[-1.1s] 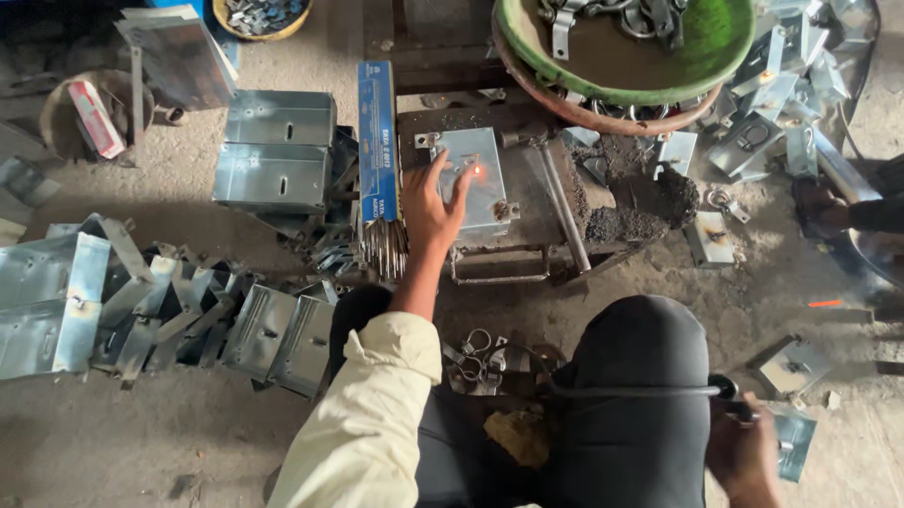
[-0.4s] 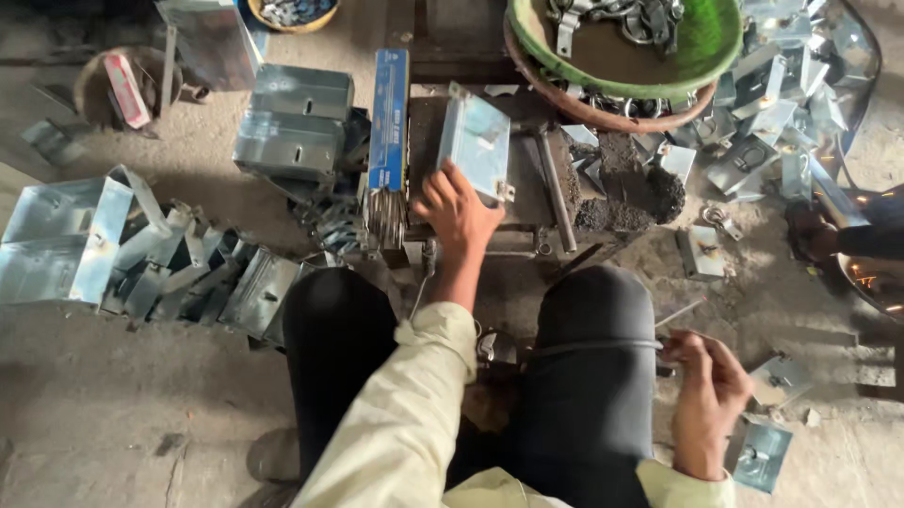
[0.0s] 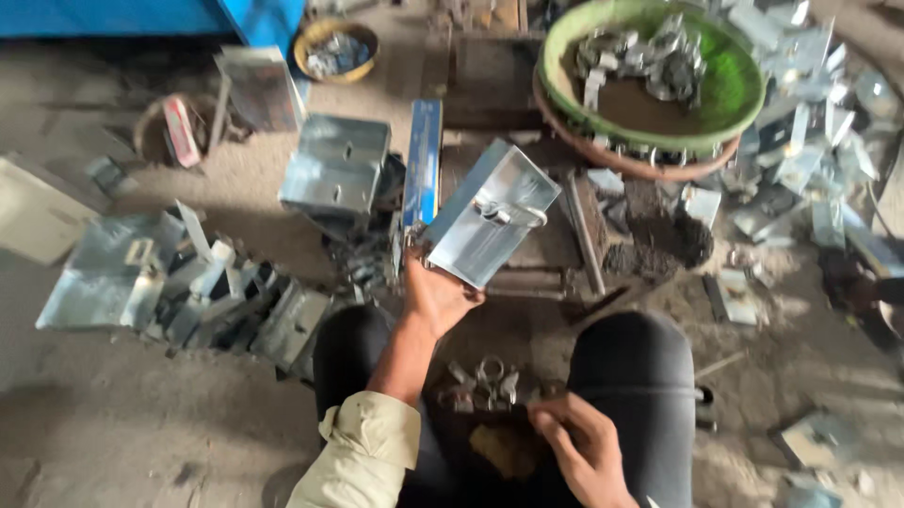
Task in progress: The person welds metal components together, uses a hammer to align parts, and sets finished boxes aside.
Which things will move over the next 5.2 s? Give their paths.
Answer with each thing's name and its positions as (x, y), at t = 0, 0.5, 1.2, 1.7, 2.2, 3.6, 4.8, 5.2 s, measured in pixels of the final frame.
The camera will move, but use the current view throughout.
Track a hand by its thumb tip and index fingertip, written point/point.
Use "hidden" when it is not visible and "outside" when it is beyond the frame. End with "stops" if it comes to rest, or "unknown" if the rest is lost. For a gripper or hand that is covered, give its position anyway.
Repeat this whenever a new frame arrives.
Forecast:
galvanized metal box with ring handle: (490, 214) (492, 257) (473, 254) (472, 252) (462, 247) (498, 212) stops
red and black welding electrode holder: (705, 406) (705, 406) (705, 406) (705, 406) (705, 406) (705, 406) (719, 431) (833, 332)
left hand: (421, 233)/(468, 234) (433, 303)/(490, 282) (427, 301)/(471, 277) (421, 310)/(475, 287) (423, 313)/(473, 298) (492, 265)/(457, 231) (509, 276)/(464, 236) (478, 267)/(450, 234)
right hand: (543, 418)/(534, 411) (467, 312)/(488, 278) (438, 325)/(458, 272) (451, 308)/(458, 273) (433, 304)/(448, 272) (520, 250)/(508, 253) (719, 415)/(688, 421) (815, 346)/(835, 326)

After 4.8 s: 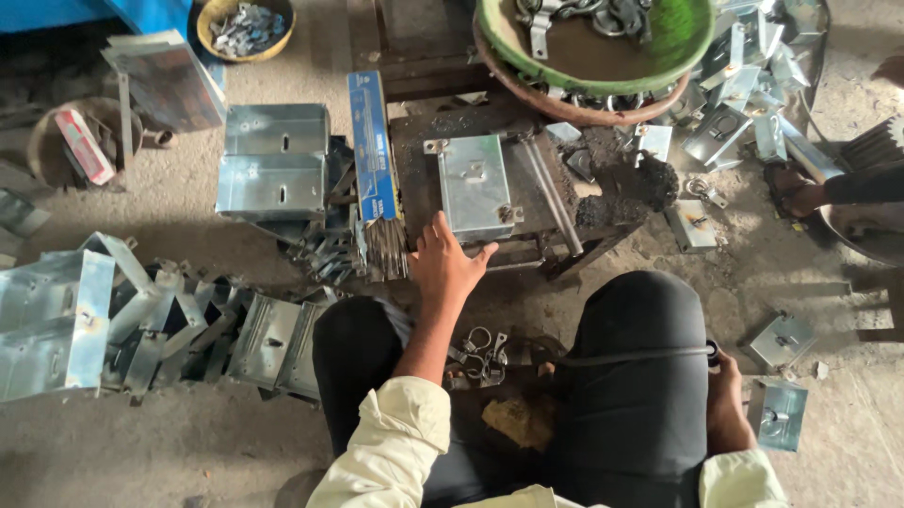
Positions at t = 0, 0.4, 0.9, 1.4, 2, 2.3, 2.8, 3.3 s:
red and black welding electrode holder: (713, 357) (825, 252) (595, 242) (591, 235) (591, 235) (593, 234) (749, 235) (690, 354)
left hand: (492, 247)/(437, 213) (458, 244)/(422, 214) (406, 206)/(405, 186) (405, 203)/(402, 183) (405, 202)/(401, 182) (408, 203)/(404, 183) (430, 210)/(410, 200) (516, 237)/(428, 223)
right hand: (709, 340)/(679, 350) (800, 265)/(814, 241) (543, 298)/(605, 246) (543, 293)/(601, 240) (541, 293)/(599, 242) (542, 292)/(598, 239) (678, 268)/(727, 250) (699, 363)/(646, 369)

